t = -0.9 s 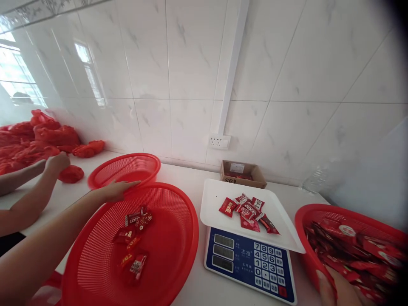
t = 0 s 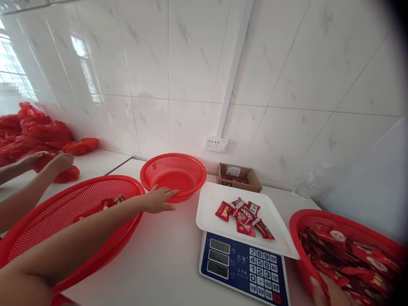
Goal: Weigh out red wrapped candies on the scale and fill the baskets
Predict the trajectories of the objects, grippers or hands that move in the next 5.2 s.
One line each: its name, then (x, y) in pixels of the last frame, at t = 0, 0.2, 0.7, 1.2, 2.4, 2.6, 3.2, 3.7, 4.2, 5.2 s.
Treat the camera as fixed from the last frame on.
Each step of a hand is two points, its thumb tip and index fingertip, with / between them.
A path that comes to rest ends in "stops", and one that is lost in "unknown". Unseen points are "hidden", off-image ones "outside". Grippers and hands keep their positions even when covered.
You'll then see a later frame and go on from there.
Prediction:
small red wrapped candies: (224, 211) (224, 211) (232, 209) (232, 198) (162, 188) (162, 188) (162, 188) (162, 188) (162, 188) hidden
red and white wrapped candy: (238, 203) (238, 203) (238, 203) (238, 203) (234, 200) (233, 198) (214, 184) (197, 187) (176, 190) hidden
handful of red candy packets: (253, 222) (253, 222) (253, 222) (253, 222) (253, 222) (253, 222) (253, 222) (246, 216) (242, 205) (169, 184)
left hand: (174, 205)/(177, 191) (193, 212)/(195, 192) (258, 225)/(253, 209) (234, 198)/(237, 199) (229, 202)/(235, 198) (233, 201)/(234, 197) (217, 188)/(218, 187) unknown

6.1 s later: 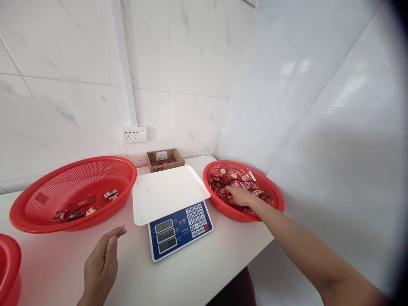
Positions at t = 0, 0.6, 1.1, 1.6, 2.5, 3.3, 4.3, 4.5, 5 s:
pair of red patterned candies: hidden hidden (181, 183) (169, 188) stops
pair of dark red candies: hidden hidden hidden hidden hidden hidden (185, 180) (176, 185) (167, 199)
left hand: (114, 237)/(121, 229) (118, 237)/(123, 229) (119, 236)/(127, 229) (120, 236)/(129, 229) (124, 236)/(128, 229) (126, 235)/(131, 229) (124, 235)/(132, 230) stops
right hand: (230, 200)/(224, 191) (226, 182)/(223, 182) (182, 179)/(181, 182) (175, 182)/(174, 177) (221, 185)/(220, 182) (221, 202)/(217, 197) (183, 177)/(184, 178) (183, 175)/(181, 170) (168, 197)/(164, 182)

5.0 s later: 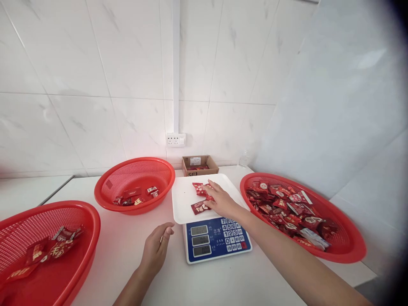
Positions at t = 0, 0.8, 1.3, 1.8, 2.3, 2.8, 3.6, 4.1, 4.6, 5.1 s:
handful of red wrapped candies: hidden hidden hidden hidden hidden (276, 203) (214, 190) (213, 186) (209, 194) (209, 194)
right hand: (205, 202)/(201, 186) (257, 207)/(252, 200) (267, 204)/(263, 204) (270, 192)/(270, 198) (279, 193)/(277, 189) (274, 213)/(273, 199) (214, 188)/(214, 184) (213, 186)/(209, 179) (240, 196)/(235, 187) (270, 225)/(268, 220)

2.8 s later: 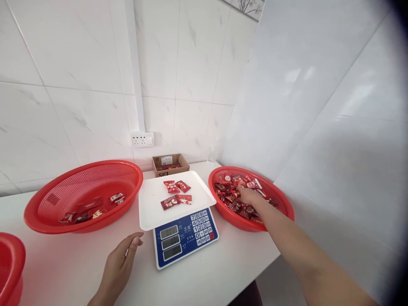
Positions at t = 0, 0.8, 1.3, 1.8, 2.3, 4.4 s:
handful of red wrapped candies: (238, 192) (185, 188) (184, 185) (180, 193) stops
left hand: (138, 240)/(142, 236) (134, 239)/(141, 237) (135, 240)/(143, 237) (133, 241)/(140, 236) (134, 239)/(141, 236) (43, 287)/(32, 266)
right hand: (236, 201)/(235, 189) (183, 187)/(184, 183) (182, 186)/(178, 179) (206, 192)/(202, 183) (232, 214)/(231, 209) (196, 209)/(195, 192)

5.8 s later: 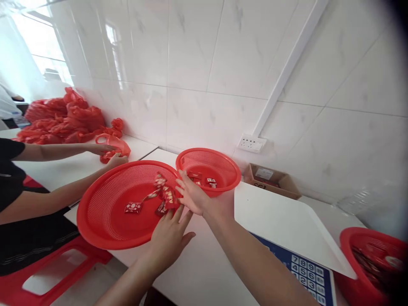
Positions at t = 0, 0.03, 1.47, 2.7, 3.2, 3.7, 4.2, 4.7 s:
orange-red candy packet: hidden hidden hidden outside outside (384, 257) (330, 230) (269, 206)
red square candy packet: hidden hidden hidden hidden hidden hidden (349, 229) (333, 223)
left hand: (190, 231)/(192, 210) (190, 231)/(192, 210) (230, 217)/(230, 207) (230, 221)/(229, 214) (230, 220)/(230, 214) (231, 220)/(231, 214) (230, 220)/(231, 215) (228, 217)/(230, 214)
right hand: (185, 168)/(177, 170) (185, 170)/(179, 170) (391, 295)/(393, 270) outside outside unknown

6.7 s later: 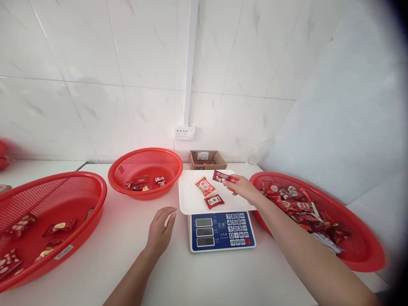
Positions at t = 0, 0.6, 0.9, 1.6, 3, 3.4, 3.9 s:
small red wrapped candy: (232, 179) (230, 184) (226, 189) (230, 185) stops
right hand: (221, 182)/(222, 182) (223, 184)/(226, 181) (219, 190)/(218, 181) (206, 197)/(205, 188) (274, 205)/(270, 201) (276, 207)/(278, 208) (273, 216)/(268, 208)

